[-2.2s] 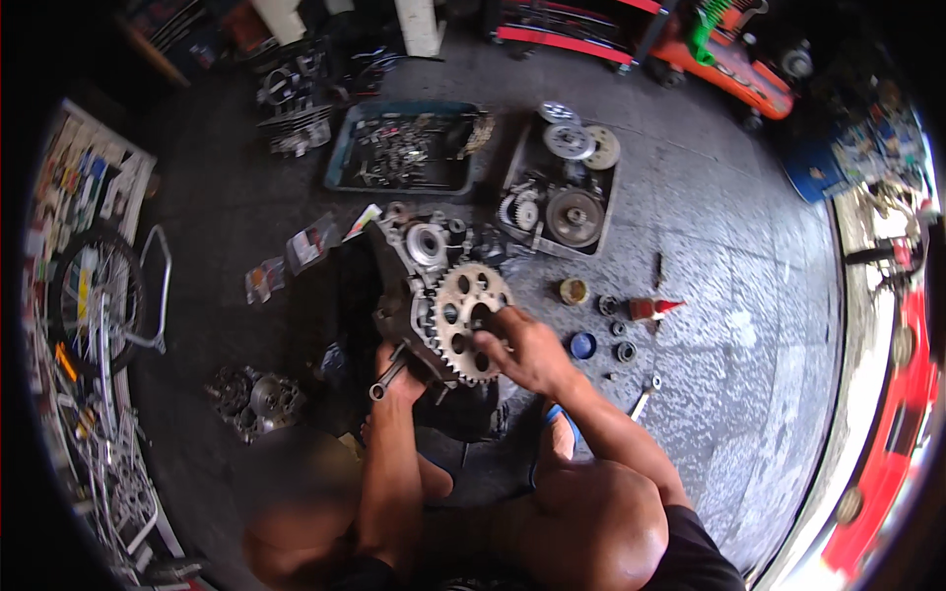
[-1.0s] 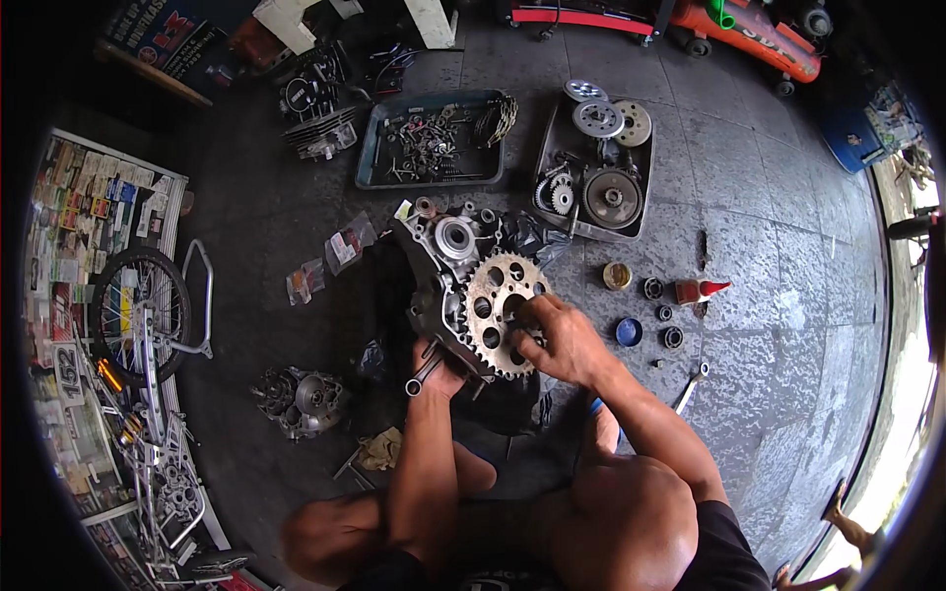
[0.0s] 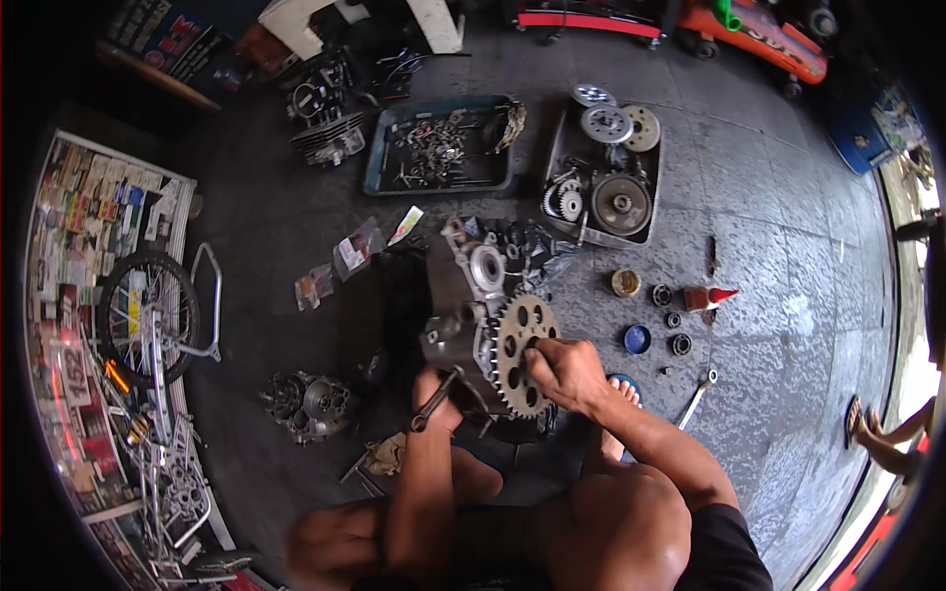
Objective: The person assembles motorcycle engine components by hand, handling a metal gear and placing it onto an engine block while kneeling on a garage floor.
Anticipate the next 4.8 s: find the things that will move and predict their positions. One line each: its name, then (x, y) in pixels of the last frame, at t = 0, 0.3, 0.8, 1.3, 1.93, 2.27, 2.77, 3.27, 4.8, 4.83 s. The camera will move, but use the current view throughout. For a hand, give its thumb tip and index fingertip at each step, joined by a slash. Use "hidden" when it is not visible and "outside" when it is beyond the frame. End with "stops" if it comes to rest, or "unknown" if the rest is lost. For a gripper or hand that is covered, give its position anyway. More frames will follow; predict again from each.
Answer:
large toothed sprocket with round holes: (526, 355) (542, 361) (529, 371) (537, 371) (534, 370) (541, 369) (658, 378) (709, 443) (714, 431) (714, 431)
silver engine crankcase with connecting rod: (473, 313) (500, 328) (495, 337) (493, 335) (474, 334) (472, 330) (483, 337) (476, 338) (486, 339) (485, 339)
left hand: (444, 354)/(467, 346) (464, 362)/(478, 363) (494, 383)/(497, 370) (465, 372)/(479, 370) (448, 380)/(453, 373) (447, 398)/(451, 393) (433, 396)/(441, 392) (438, 396)/(459, 380) (437, 418)/(439, 429) (437, 419)/(438, 430)
right hand: (536, 354)/(546, 361) (561, 355)/(570, 365) (558, 356)/(568, 365) (552, 364)/(564, 373) (565, 326)/(555, 339) (570, 323)/(559, 342) (685, 353)/(654, 351) (736, 458)/(726, 451) (667, 352)/(688, 338) (662, 353)/(683, 337)

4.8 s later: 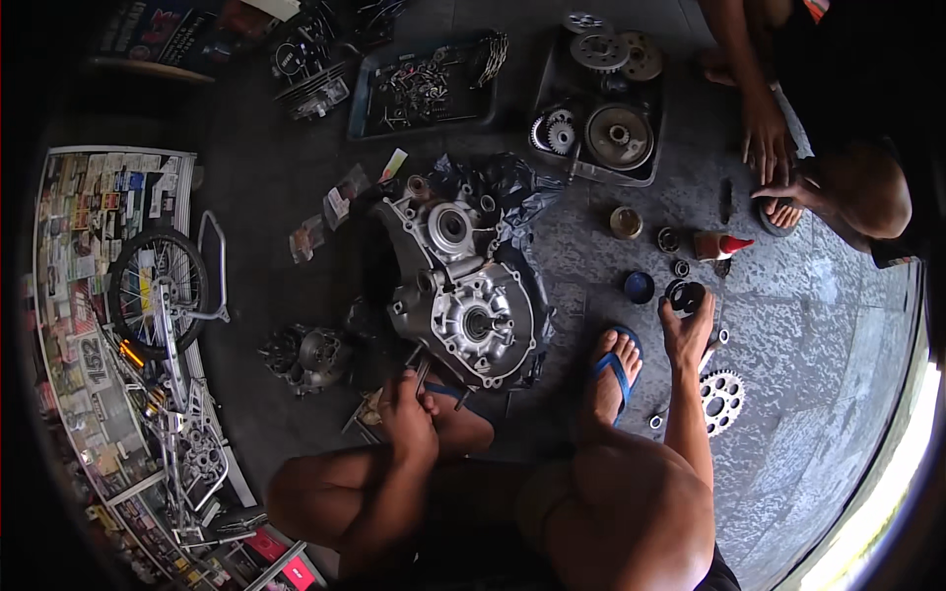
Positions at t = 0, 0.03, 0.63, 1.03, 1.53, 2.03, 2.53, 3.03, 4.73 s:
silver engine crankcase with connecting rod: (461, 284) (461, 283) (460, 284) (456, 285) (456, 283) (440, 281) (440, 281) (450, 284) (452, 283)
large dark ball bearing: (686, 297) (684, 297) (535, 325) (501, 325) (490, 326) (477, 324) stops
right hand: (670, 303)/(694, 288) (663, 303)/(687, 287) (534, 354)/(542, 297) (499, 351)/(506, 298) (488, 347)/(489, 297) (480, 347)/(481, 297) (480, 349)/(484, 298) stops

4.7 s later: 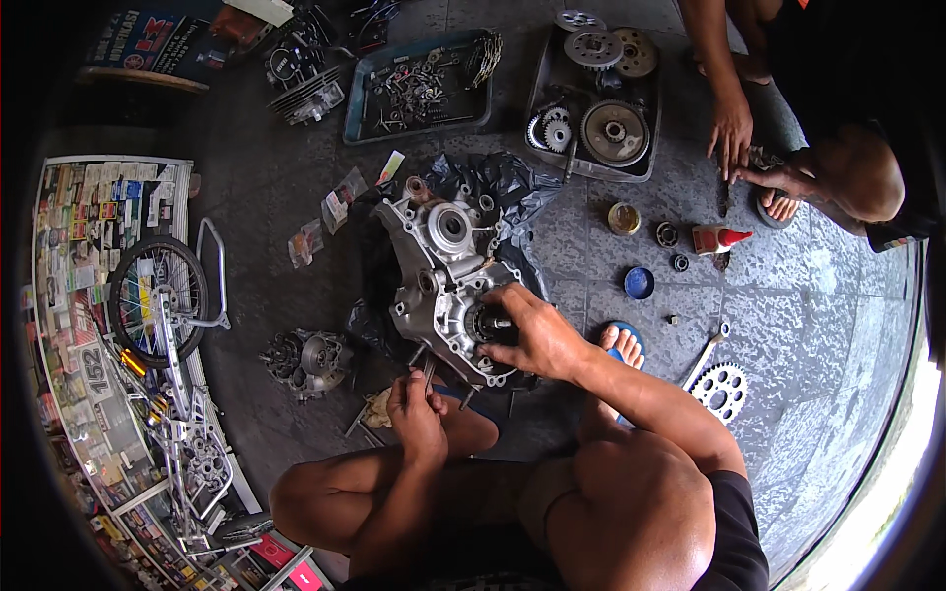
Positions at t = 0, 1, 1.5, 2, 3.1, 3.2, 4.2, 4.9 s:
silver engine crankcase with connecting rod: (454, 284) (472, 283) (464, 286) (463, 286) (462, 284) (463, 283) stops
medium steel ball bearing: (667, 233) (671, 230) (514, 316) (495, 323) stops
small dark ball bearing: (680, 263) (680, 263) (680, 263) (680, 263) (680, 263) (680, 263) (690, 267) (515, 322)
right hand: (490, 348)/(491, 298) (667, 243)/(674, 219) (527, 343)/(522, 291) (497, 350)/(499, 296) (494, 348)/(499, 294) (495, 348)/(501, 294) (688, 279)/(686, 257) (525, 341)/(523, 303)

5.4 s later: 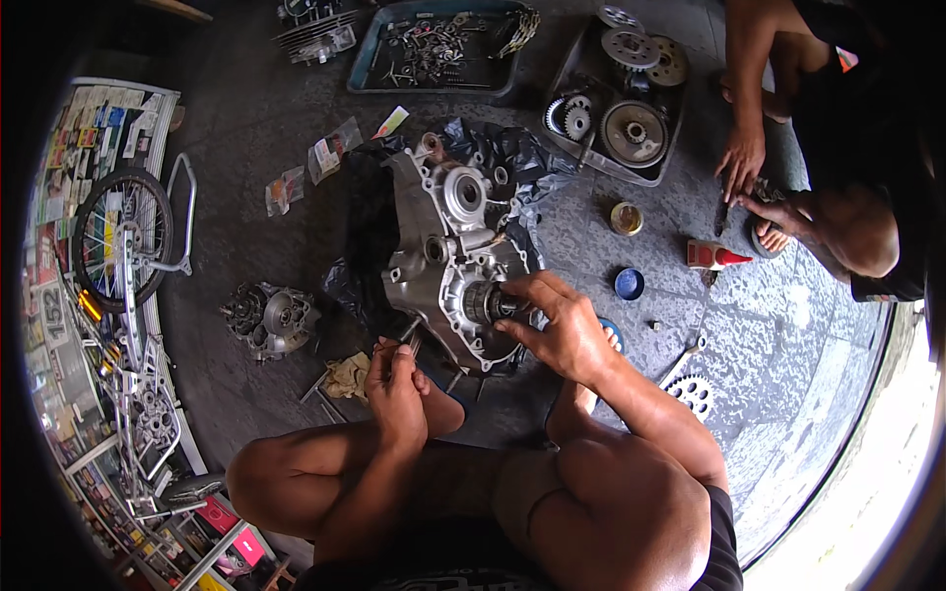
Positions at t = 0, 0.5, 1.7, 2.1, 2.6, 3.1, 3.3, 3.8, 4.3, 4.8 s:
large dark ball bearing: (476, 301) (476, 301) (476, 301) (476, 301) (482, 303) (517, 317) (640, 313) (647, 333) (642, 323) (644, 323)
medium steel ball bearing: (492, 303) (492, 303) (492, 303) (492, 303) (499, 305) (534, 317) (653, 317) (658, 330) (653, 309) (648, 286)
small dark ball bearing: (510, 306) (511, 304) (679, 292) stops
left hand: (403, 345)/(405, 357) (402, 345)/(404, 356) (418, 342)/(425, 351) (416, 346)/(421, 357) (422, 344)/(425, 352) (418, 348)/(425, 352) (433, 347)/(437, 353) (424, 349)/(430, 350) (431, 347)/(435, 351) (437, 351)/(440, 355)
right hand: (506, 328)/(510, 289) (505, 325)/(508, 289) (671, 290)/(681, 287) (532, 327)/(545, 271) (490, 333)/(500, 269) (523, 343)/(538, 283) (627, 331)/(648, 290) (633, 340)/(653, 323) (631, 327)/(648, 312) (637, 290)/(649, 279)

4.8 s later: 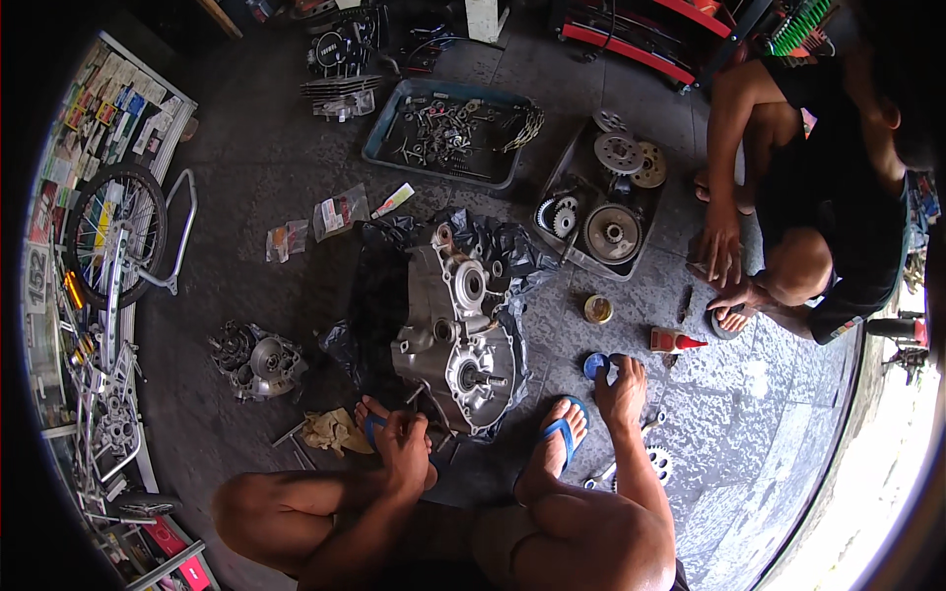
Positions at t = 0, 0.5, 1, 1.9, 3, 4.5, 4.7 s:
medium steel ball bearing: (613, 366) (584, 388) (586, 363) (620, 177) (622, 190) hidden hidden
small steel gear with holes: (554, 216) (554, 216) (554, 216) (554, 216) (559, 215) (560, 353) (563, 352)
left hand: (420, 414)/(422, 419) (419, 416)/(420, 421) (421, 414)/(425, 420) (401, 424)/(412, 433) (403, 423)/(420, 431) (400, 405)/(404, 394) (380, 391)/(396, 393)
right hand: (603, 370)/(615, 360) (574, 390)/(582, 383) (571, 366)/(584, 359) (602, 177)/(626, 165) (561, 236)/(585, 207) (558, 365)/(567, 339) (596, 413)/(621, 393)

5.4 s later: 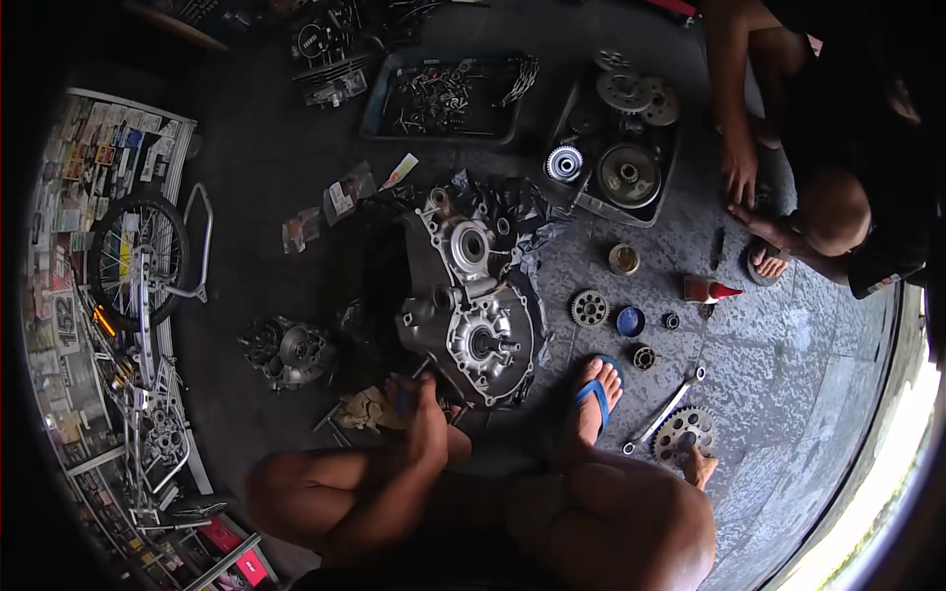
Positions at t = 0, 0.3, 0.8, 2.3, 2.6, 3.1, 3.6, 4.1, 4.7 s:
large toothed sprocket with round holes: (684, 439) (703, 435) (520, 357) (504, 346) stops
silver engine crankcase with connecting rod: (467, 300) (475, 298) (464, 275) stops
small steel gear with holes: (590, 309) (590, 309) (590, 309) (560, 334) (514, 350) stops
left hand: (415, 373)/(426, 375) (433, 375)/(441, 379) (387, 376)/(408, 375) (487, 411)/(500, 302) (486, 408)/(504, 310) (489, 407)/(501, 326) (491, 409)/(501, 329) (492, 408)/(503, 329) (503, 406)/(505, 330)
right hand: (690, 444)/(702, 450) (721, 447)/(730, 445) (576, 348)/(574, 330) (549, 361)/(570, 303) (503, 384)/(521, 310) (503, 384)/(521, 309) (534, 359)/(550, 317) stops

